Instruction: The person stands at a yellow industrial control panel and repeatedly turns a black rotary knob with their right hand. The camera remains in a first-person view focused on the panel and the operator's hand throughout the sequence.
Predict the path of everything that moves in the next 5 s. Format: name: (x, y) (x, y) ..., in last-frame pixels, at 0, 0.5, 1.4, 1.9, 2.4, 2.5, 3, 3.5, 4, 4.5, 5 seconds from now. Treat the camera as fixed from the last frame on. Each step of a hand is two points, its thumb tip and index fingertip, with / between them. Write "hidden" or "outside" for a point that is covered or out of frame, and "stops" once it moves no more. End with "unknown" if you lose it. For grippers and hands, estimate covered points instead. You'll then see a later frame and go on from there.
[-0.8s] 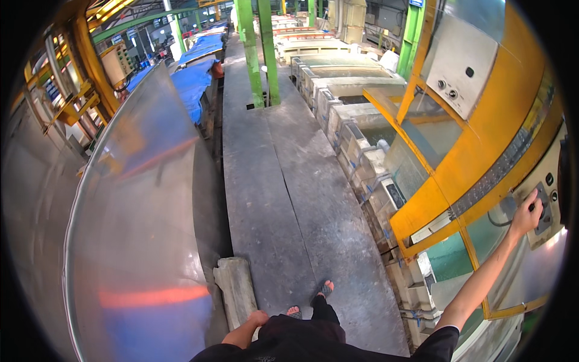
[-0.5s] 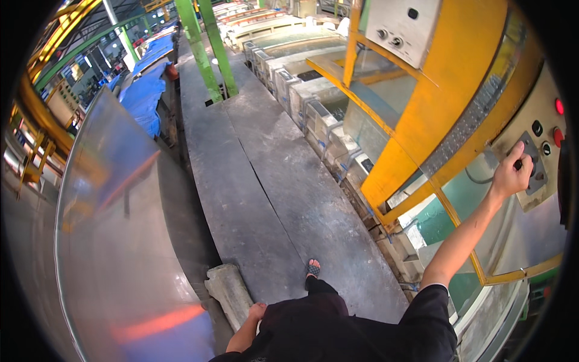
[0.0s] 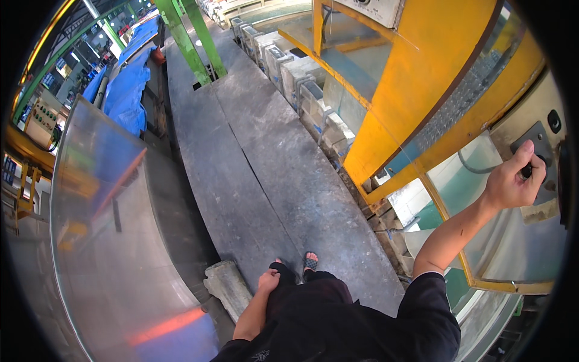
black joystick control knob: (527, 169) (477, 79) outside outside outside outside outside outside outside outside outside
left hand: (278, 275)/(275, 272) (262, 244)/(260, 242) (226, 220)/(226, 221) (216, 166)/(217, 169) (215, 154)/(214, 156) (209, 156)/(209, 158) (193, 134)/(194, 136) (187, 143)/(189, 144) (187, 123)/(188, 125) (193, 101)/(193, 104) (190, 105)/(190, 107)
right hand: (528, 142)/(524, 154) (469, 52)/(471, 66) outside outside outside outside outside outside outside outside outside

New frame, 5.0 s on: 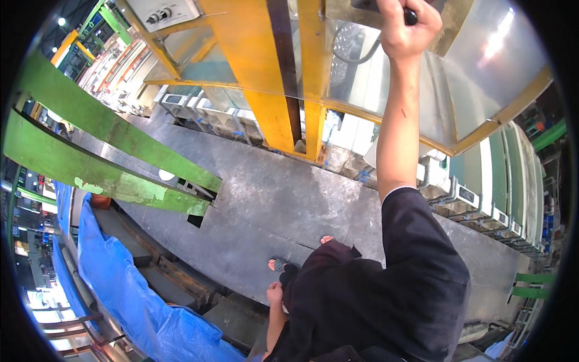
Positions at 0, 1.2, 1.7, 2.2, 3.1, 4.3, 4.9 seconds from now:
black joystick control knob: (409, 16) outside (385, 1) (368, 1) outside outside outside
left hand: (278, 284)/(277, 283) (236, 280)/(238, 279) (235, 257)/(237, 260) (240, 245)/(241, 246) (241, 246)/(244, 249) (220, 291)/(222, 292) (171, 260)/(177, 261)
right hand: outside/(404, 16) outside/(375, 3) outside/(378, 7) outside outside (259, 242)/(267, 241) (188, 216)/(194, 217)

